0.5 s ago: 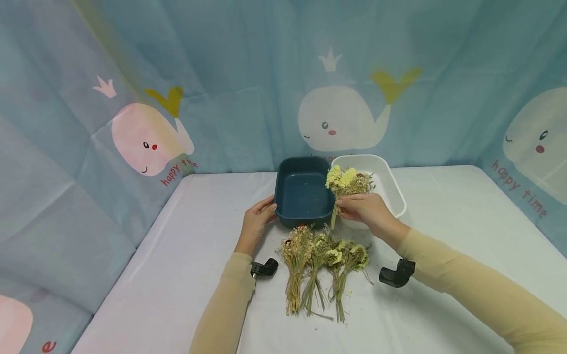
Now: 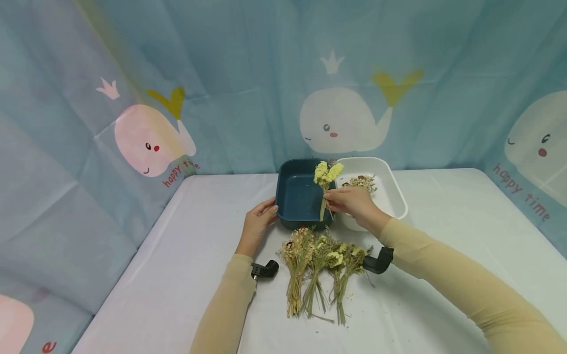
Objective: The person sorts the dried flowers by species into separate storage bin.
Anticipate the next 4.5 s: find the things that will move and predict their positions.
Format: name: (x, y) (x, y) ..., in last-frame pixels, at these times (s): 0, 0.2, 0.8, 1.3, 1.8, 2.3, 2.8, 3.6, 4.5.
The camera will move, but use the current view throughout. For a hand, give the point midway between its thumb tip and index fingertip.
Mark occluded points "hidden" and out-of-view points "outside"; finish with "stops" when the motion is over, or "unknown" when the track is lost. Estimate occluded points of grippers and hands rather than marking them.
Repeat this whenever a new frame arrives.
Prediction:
bright yellow dried flower bunch: (326, 183) (320, 181) (308, 177) (302, 181) (298, 192) (295, 197) stops
right hand: (320, 195) (314, 192) (299, 186) (292, 191) (289, 201) (288, 205) (287, 206) (298, 200) (311, 222)

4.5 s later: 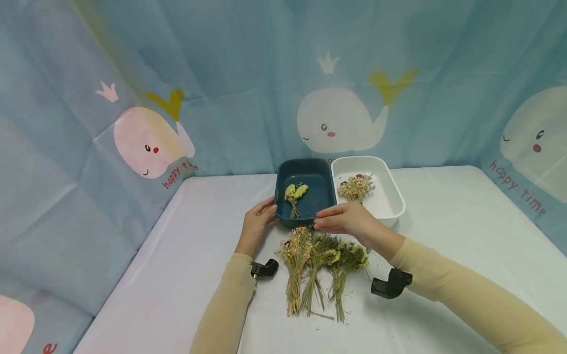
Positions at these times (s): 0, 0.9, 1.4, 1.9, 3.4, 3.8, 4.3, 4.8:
right hand: (309, 220) (331, 251) (340, 267) (344, 281) (337, 277) (338, 278) (341, 277) (341, 270)

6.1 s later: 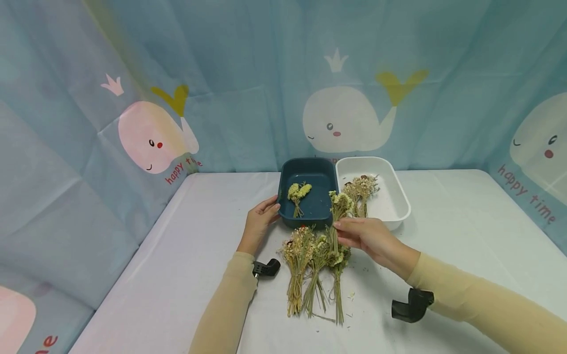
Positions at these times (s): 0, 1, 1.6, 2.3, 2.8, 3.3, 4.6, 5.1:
yellow-green dried flower bunch: (338, 215) (324, 196) (316, 188) (309, 182) (307, 186) (305, 189) (307, 195) (307, 195)
right hand: (328, 226) (313, 204) (304, 196) (298, 189) (296, 194) (295, 199) (296, 198) (307, 215)

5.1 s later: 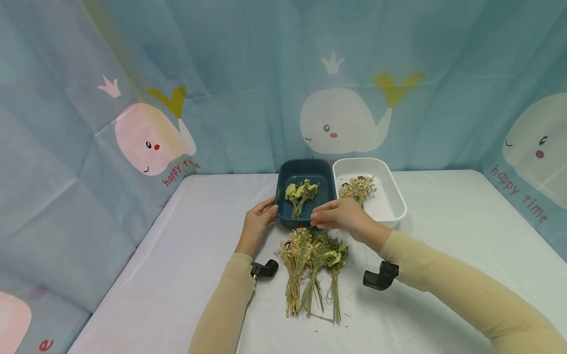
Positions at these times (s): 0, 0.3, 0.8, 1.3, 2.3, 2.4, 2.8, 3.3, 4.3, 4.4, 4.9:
beige and red dried flower bunch: (299, 256) (299, 256) (299, 256) (299, 256) (301, 256) (301, 256) (301, 256) (303, 254) (322, 241) (323, 239) (332, 232)
right hand: (305, 215) (308, 227) (307, 249) (302, 264) (289, 275) (288, 275) (287, 275) (291, 278) (312, 259) (314, 258) (324, 248)

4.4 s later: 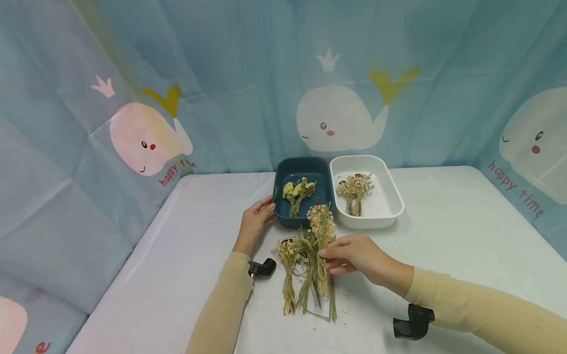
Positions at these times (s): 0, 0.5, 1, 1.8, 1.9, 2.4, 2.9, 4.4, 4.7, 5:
beige and red dried flower bunch: (321, 237) (330, 230) (339, 214) (349, 197) (350, 196) (352, 190) (352, 187) hidden (345, 189) (345, 190)
right hand: (312, 257) (322, 247) (329, 231) (339, 211) (341, 210) (344, 201) (346, 199) unknown

